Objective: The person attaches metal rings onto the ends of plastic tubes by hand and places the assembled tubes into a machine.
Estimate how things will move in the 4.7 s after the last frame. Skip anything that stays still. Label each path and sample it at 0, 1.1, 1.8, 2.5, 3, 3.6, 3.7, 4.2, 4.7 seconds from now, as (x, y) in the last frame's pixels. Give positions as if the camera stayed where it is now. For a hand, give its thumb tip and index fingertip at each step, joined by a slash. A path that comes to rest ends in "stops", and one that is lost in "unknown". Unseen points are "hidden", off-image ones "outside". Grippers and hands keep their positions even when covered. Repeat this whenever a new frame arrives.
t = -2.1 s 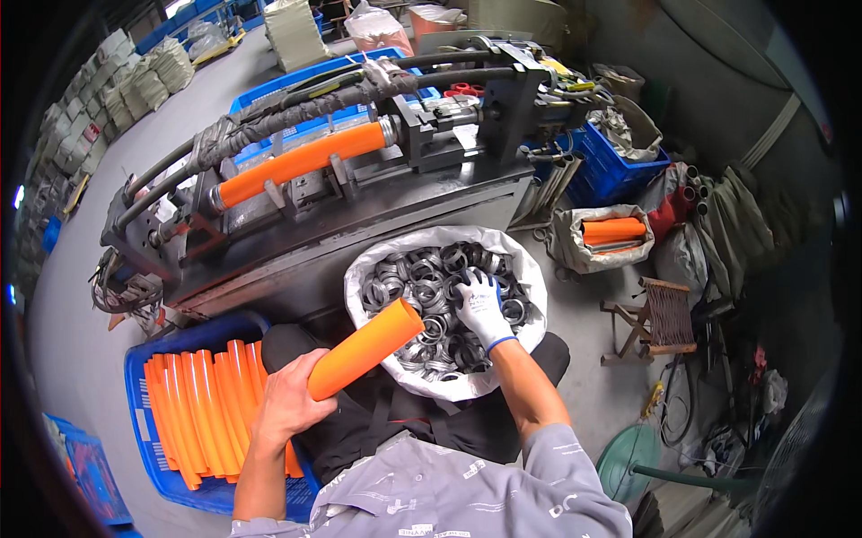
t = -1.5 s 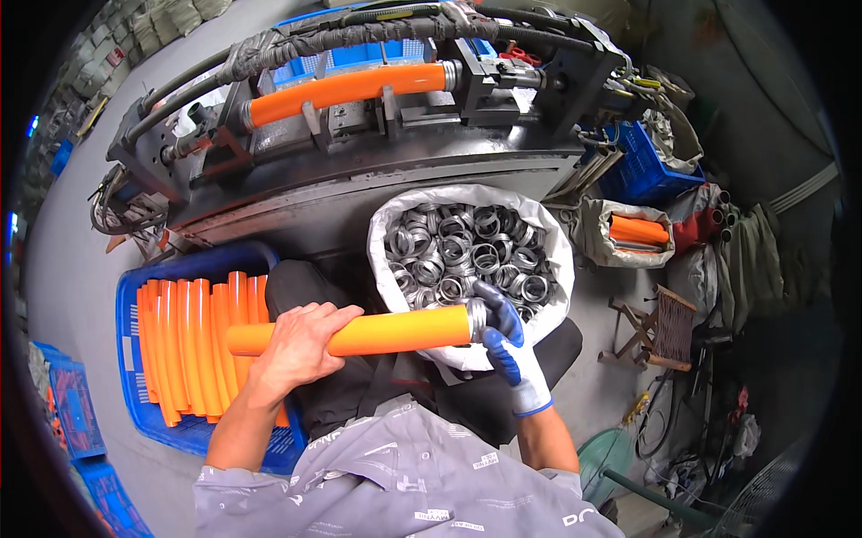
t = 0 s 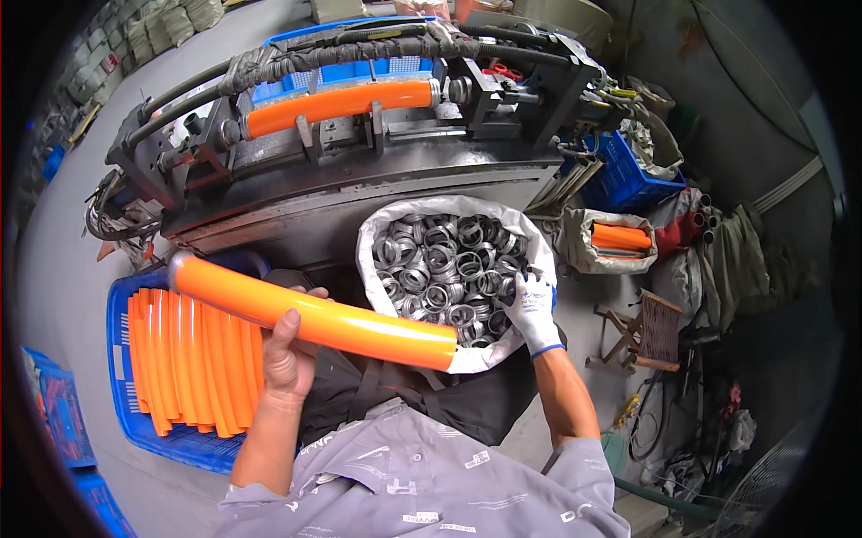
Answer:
orange plastic tube: (312, 320) (321, 305) (321, 218) (337, 98) (339, 97) (318, 279) (319, 285) (319, 296) (300, 283)
metal ring: (179, 270) (213, 314) (221, 236) (227, 127) (229, 117) (218, 268) (220, 274) (221, 284) (171, 256)
metal ring: hidden (437, 292) (416, 209) (439, 89) (442, 96) (435, 281) (436, 290) (435, 303) (430, 301)
left hand: (299, 318)/(303, 290) (299, 303)/(312, 292) (283, 213)/(305, 206) (329, 85)/(328, 89) (315, 91)/(328, 93) (275, 282)/(293, 259) (278, 294)/(295, 266) (282, 308)/(294, 275) (280, 296)/(286, 258)
right hand: (506, 302)/(519, 273) (426, 300)/(438, 261) (462, 312)/(487, 287) (459, 313)/(485, 288) (460, 314)/(484, 290) (431, 326)/(447, 255) (428, 327)/(446, 263) (424, 339)/(445, 274) (430, 337)/(434, 275)

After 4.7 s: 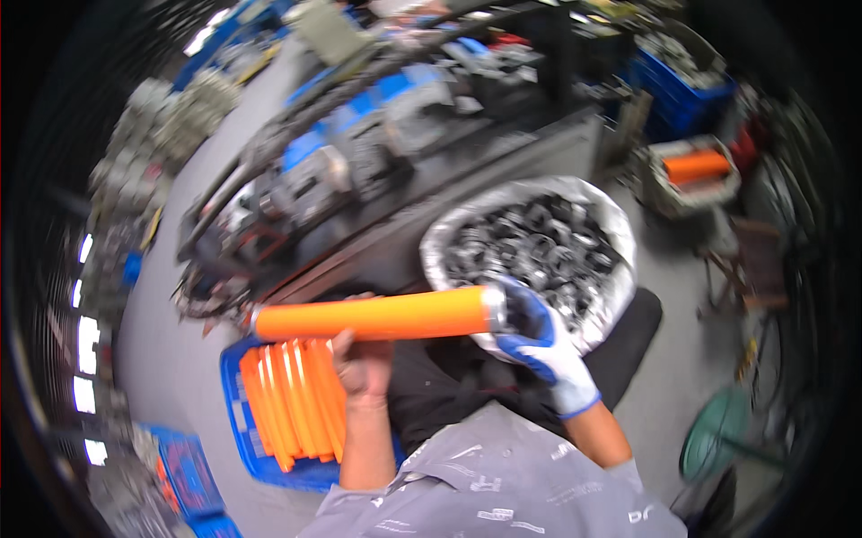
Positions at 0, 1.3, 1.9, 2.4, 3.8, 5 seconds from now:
orange plastic tube: (370, 317) (342, 323) (388, 328) (398, 324) (387, 310) (372, 140)
metal ring: (250, 321) (235, 321) (274, 340) (297, 344) (298, 334) (291, 192)
metal ring: (494, 308) hidden (506, 309) (508, 301) (481, 279) (456, 92)
left hand: (352, 333)/(355, 297) (396, 329)/(387, 306) (350, 336)/(366, 312) (353, 336)/(371, 312) (347, 320)/(364, 305) (372, 132)/(377, 137)
right hand: (497, 345)/(498, 279) (509, 328)/(494, 311) (502, 339)/(505, 286) (497, 323)/(501, 283) (530, 300)/(541, 254) (540, 316)/(556, 283)

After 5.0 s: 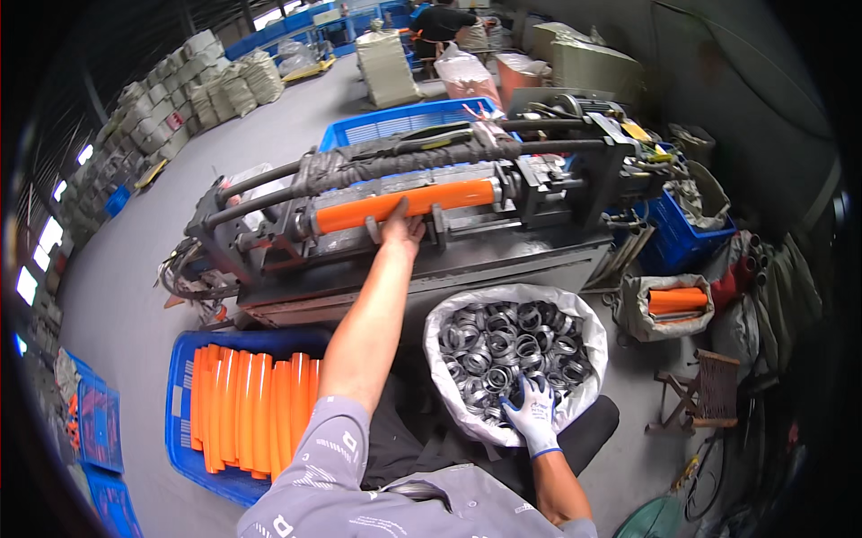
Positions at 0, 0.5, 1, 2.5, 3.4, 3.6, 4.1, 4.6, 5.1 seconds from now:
orange plastic tube: hidden hidden hidden (396, 421) (345, 399) (391, 401) (385, 404) (389, 403) (385, 391)
metal ring: hidden hidden hidden (494, 406) (232, 297) (274, 374) (263, 383) (271, 382) (281, 383)
metal ring: hidden hidden hidden hidden (528, 391) (515, 400) (501, 408) (501, 410) (488, 388)
left hand: (405, 195)/(404, 200) (324, 312)/(315, 306) (315, 422)/(280, 413) (388, 436)/(402, 401) (336, 399)/(348, 375) (354, 391)/(373, 384) (364, 400)/(376, 390) (369, 399)/(375, 389) (358, 386)/(373, 380)
right hand: (503, 401)/(524, 375) (502, 404)/(515, 390) (515, 408)/(525, 383) (479, 418)/(497, 373) (520, 399)/(516, 401) (538, 400)/(518, 389) (502, 416)/(505, 391) (481, 421)/(504, 371) (516, 391)/(516, 352)

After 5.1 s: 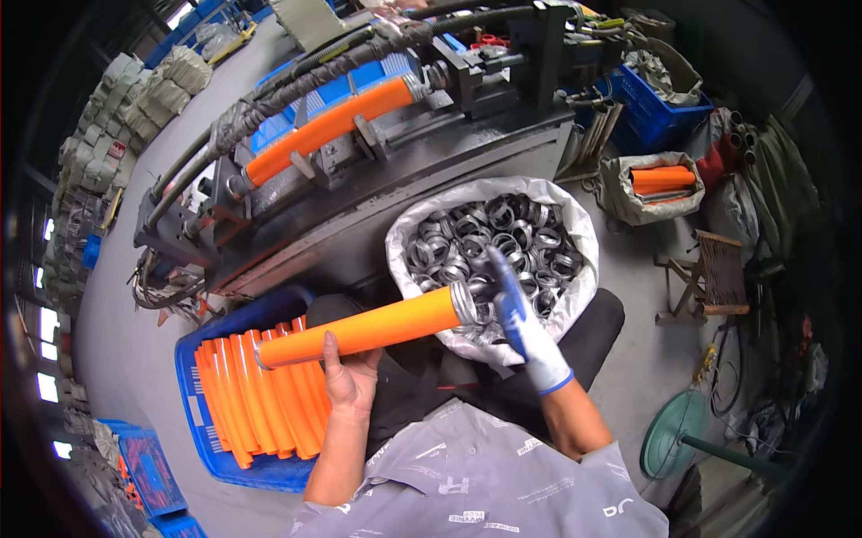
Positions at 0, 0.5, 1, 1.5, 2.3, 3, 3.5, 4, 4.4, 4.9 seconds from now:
orange plastic tube: (358, 332) (349, 282) (313, 112) (331, 125) stops
orange plastic tube: hidden hidden hidden hidden hidden hidden hidden hidden (272, 390) (292, 330)
metal ring: (260, 355) (255, 320) (217, 181) (245, 180) stops
metal ring: (463, 303) (450, 243) (423, 62) (425, 81) (421, 74) (411, 83) stops
left hand: (328, 334)/(344, 323) (316, 296)/(327, 285) (306, 112)/(311, 111) (326, 117)/(332, 122) (357, 141)/(350, 146) (240, 406)/(228, 423) (237, 400)/(222, 417) (254, 392)/(233, 402) (292, 391)/(260, 391) (294, 368)/(277, 340)
right hand: (495, 300)/(490, 255) (484, 319)/(506, 284) (486, 320)/(507, 284) (485, 320)/(508, 284) (505, 317)/(519, 278) (545, 309)/(545, 281) (547, 311)/(552, 282) (544, 308)/(550, 281) (529, 287)/(531, 271) (478, 297)/(443, 296)

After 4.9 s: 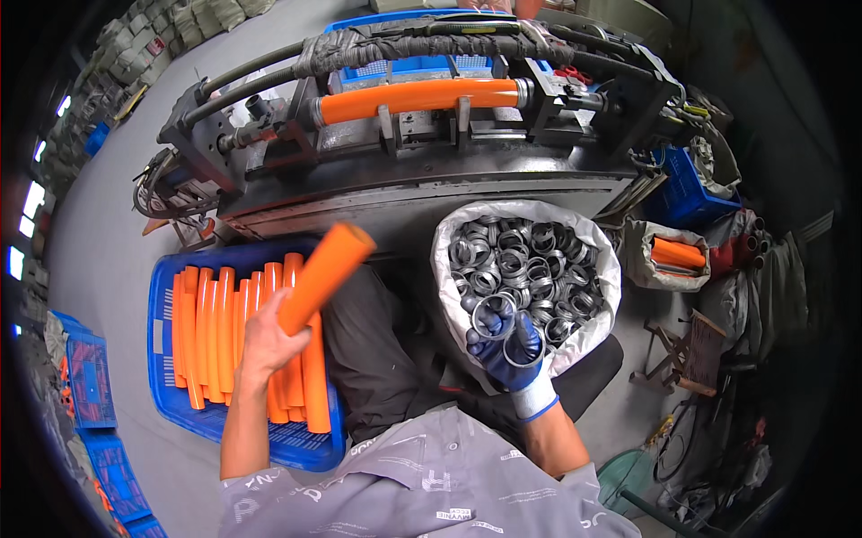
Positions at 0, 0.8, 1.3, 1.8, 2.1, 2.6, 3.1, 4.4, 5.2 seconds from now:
orange plastic tube: (310, 289) (374, 345) (376, 338) (323, 299) (367, 313) (365, 312) (331, 299) (414, 351) (419, 268)
metal ring: (493, 316) (494, 333) (494, 329) (235, 179) (243, 292) (240, 291) (220, 189) (525, 328) (514, 257)
metal ring: (523, 347) (525, 366) (520, 365) (503, 322) (503, 329) (490, 330) (454, 377) (290, 372) (298, 282)
left hand: (301, 331)/(290, 296) (358, 362)/(379, 322) (367, 357)/(387, 315) (356, 326)/(350, 282) (332, 309)/(348, 291) (346, 311)/(356, 294) (349, 304)/(348, 275) (402, 375)/(418, 327) (407, 286)/(415, 240)
right hand: (525, 311)/(491, 300) (499, 348)/(493, 305) (496, 342)/(496, 306) (530, 328)/(505, 318) (518, 343)/(504, 319) (500, 336)/(496, 315) (536, 330)/(533, 291) (505, 338)/(511, 288) (534, 317)/(561, 290)

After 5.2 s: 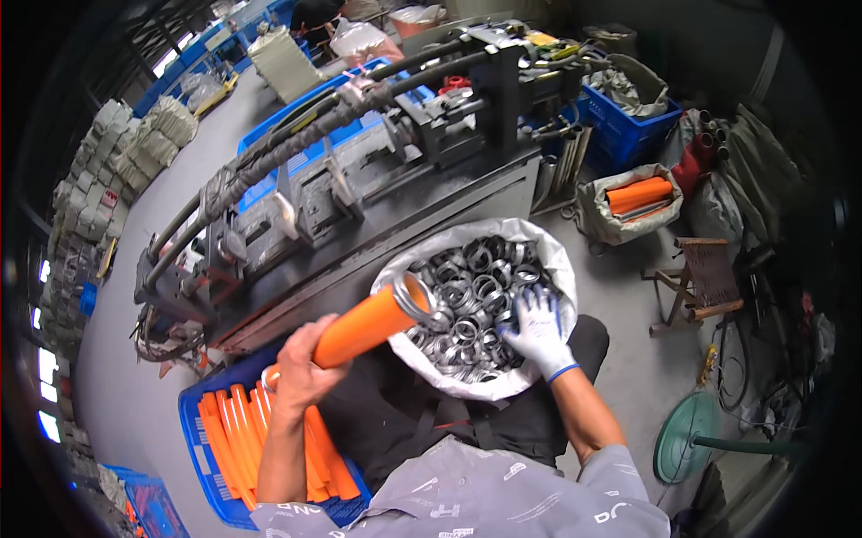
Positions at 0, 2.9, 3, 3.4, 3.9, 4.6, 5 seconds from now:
orange plastic tube: (350, 336) (305, 191) stops
orange plastic tube: hidden (258, 441) (240, 426) (313, 368) (362, 404) (349, 399) (291, 401)
metal ring: (415, 297) (378, 144) stops
metal ring: (271, 378) (234, 241) stops
metal ring: hidden hidden (445, 339) (440, 343) (451, 359) (395, 346) (182, 386)
metal ring: hidden hidden hidden hidden hidden (411, 288) (433, 328)
left hand: (346, 354)/(333, 316) (279, 451)/(269, 458) (262, 441)/(251, 444) (313, 405)/(291, 365) (356, 425)/(355, 382) (350, 435)/(337, 389) (269, 404)/(278, 377)
right hand: (502, 330)/(518, 293) (484, 336)/(483, 326) (460, 321)/(438, 315) (459, 322)/(440, 317) (434, 379)/(440, 324) (409, 304)/(411, 280) (431, 318)/(435, 323)

